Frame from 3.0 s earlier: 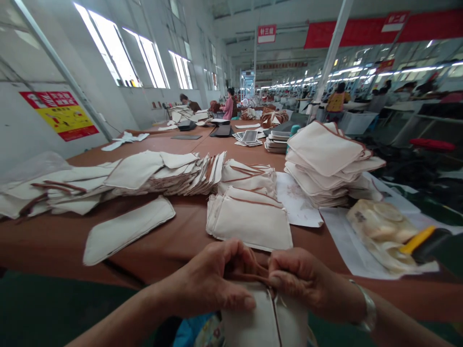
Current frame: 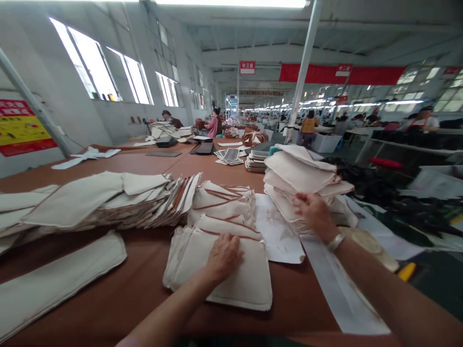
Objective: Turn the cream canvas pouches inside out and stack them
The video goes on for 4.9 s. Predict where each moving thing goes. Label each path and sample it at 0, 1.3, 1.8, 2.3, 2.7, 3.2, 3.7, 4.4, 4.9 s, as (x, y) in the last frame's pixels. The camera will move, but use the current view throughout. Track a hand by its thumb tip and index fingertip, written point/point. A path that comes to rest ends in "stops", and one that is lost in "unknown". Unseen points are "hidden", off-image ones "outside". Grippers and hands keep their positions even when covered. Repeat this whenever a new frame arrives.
cream canvas pouch with brown trim: (224, 268) outside hidden outside outside outside outside outside outside
left hand: (241, 252)/(239, 245) outside unknown
right hand: (295, 197)/(294, 195) (178, 310)/(170, 294) outside outside outside outside outside outside outside

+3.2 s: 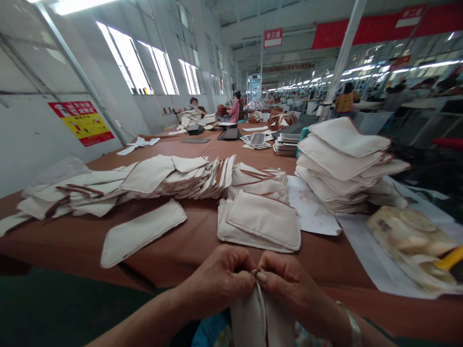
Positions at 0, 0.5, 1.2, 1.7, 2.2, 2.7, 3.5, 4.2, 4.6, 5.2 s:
cream canvas pouch with brown trim: (260, 314) (264, 320) (256, 342) outside (269, 344) (270, 344) (280, 341) (280, 345) (277, 344) (285, 336)
left hand: (252, 284)/(253, 287) (265, 289)/(257, 293) (272, 299)/(259, 309) (272, 321)/(259, 323) (272, 314)/(260, 316) (279, 330)/(266, 315) (259, 302)/(260, 311) (265, 294)/(267, 303) (278, 306)/(255, 315) (267, 315)/(238, 311)
right hand: (258, 274)/(266, 286) (264, 279)/(271, 293) (278, 318)/(265, 314) (281, 292)/(281, 321) (288, 311)/(291, 325) (283, 304)/(289, 319) (280, 298)/(268, 316) (282, 310)/(285, 321) (288, 293)/(292, 316) (296, 278)/(288, 281)

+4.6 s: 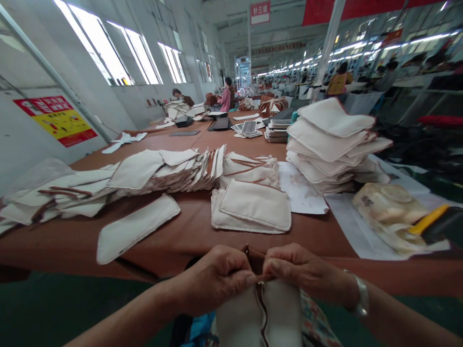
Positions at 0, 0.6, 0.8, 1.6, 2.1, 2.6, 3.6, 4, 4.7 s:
cream canvas pouch with brown trim: (259, 311) (265, 304) (237, 316) (233, 329) (244, 319) (252, 307) (251, 322) (258, 321) (257, 324)
left hand: (259, 279)/(239, 290) (246, 287)/(222, 288) (251, 279)/(225, 293) (233, 342)/(225, 290) (244, 283)/(236, 287) (249, 273)/(244, 281) (254, 286)/(247, 296) (251, 286)/(247, 294) (253, 293)/(246, 304)
right hand: (268, 267)/(273, 286) (275, 253)/(270, 257) (258, 298)/(255, 280) (242, 301)/(253, 291) (250, 291)/(253, 280) (249, 269)/(253, 273) (272, 283)/(262, 281) (265, 268)/(278, 297) (265, 310)/(287, 320)

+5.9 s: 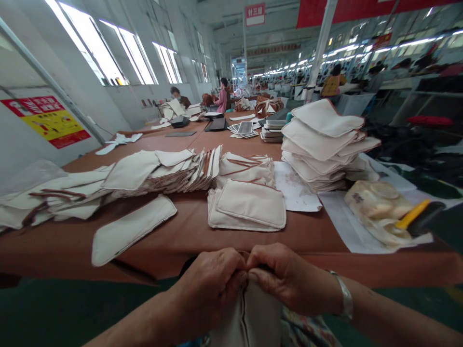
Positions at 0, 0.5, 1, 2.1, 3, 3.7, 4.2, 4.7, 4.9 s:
cream canvas pouch with brown trim: (247, 316) (249, 308) (252, 306) (260, 321) (253, 321) (252, 272) (301, 169) (326, 117) (326, 117)
left hand: (241, 274)/(240, 283) (244, 256)/(230, 285) (244, 278)/(243, 270) (241, 287)/(244, 292) (258, 282)/(238, 297) (241, 254)/(234, 269) (253, 198)/(252, 182) (270, 185)/(267, 180) (271, 186)/(270, 188)
right hand: (254, 277)/(254, 283) (263, 279)/(262, 286) (258, 268)/(259, 276) (257, 295)/(252, 291) (257, 285)/(266, 294) (264, 252)/(260, 238) unknown

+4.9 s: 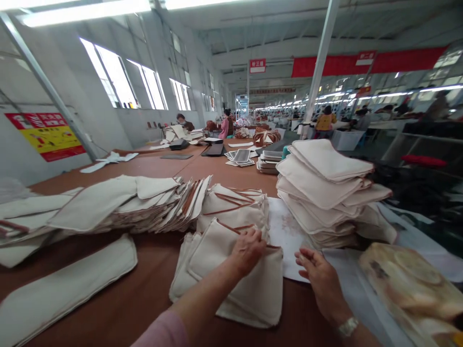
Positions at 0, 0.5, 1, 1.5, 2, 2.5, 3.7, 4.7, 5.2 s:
cream canvas pouch with brown trim: (237, 272) (217, 341) hidden hidden hidden outside hidden hidden hidden
left hand: (265, 247)/(263, 249) outside unknown
right hand: (298, 255)/(298, 252) (240, 287)/(237, 273) (224, 306)/(221, 296) unknown

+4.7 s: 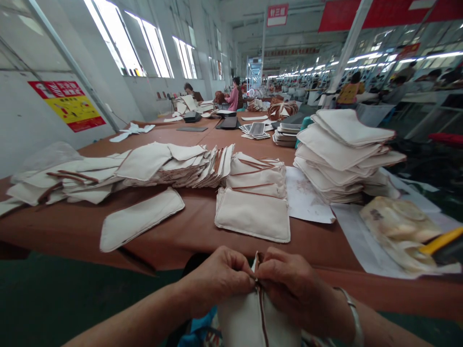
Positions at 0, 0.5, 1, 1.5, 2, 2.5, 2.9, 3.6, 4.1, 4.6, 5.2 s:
cream canvas pouch with brown trim: (257, 316) (252, 324) (265, 322) (274, 323) (272, 315) (275, 319) (274, 324) (277, 325) (288, 317) (260, 311) (248, 312)
left hand: (256, 288)/(253, 289) (266, 290)/(257, 297) (264, 292)/(255, 299) (267, 297)/(261, 289) (249, 278)/(256, 283) (251, 283)/(255, 288) (252, 285)/(255, 290) (275, 287)/(256, 298) (256, 288)/(238, 292) (211, 304)/(216, 287) (246, 313)/(244, 275)
right hand: (268, 282)/(259, 290) (279, 304)/(268, 298) (272, 295)/(277, 310) (273, 286)/(279, 301) (273, 277)/(270, 291) (273, 279)/(269, 291) (280, 287)/(276, 295) (285, 282)/(283, 298) (301, 262)/(299, 275) (286, 271)/(280, 270) (260, 282)/(264, 287)

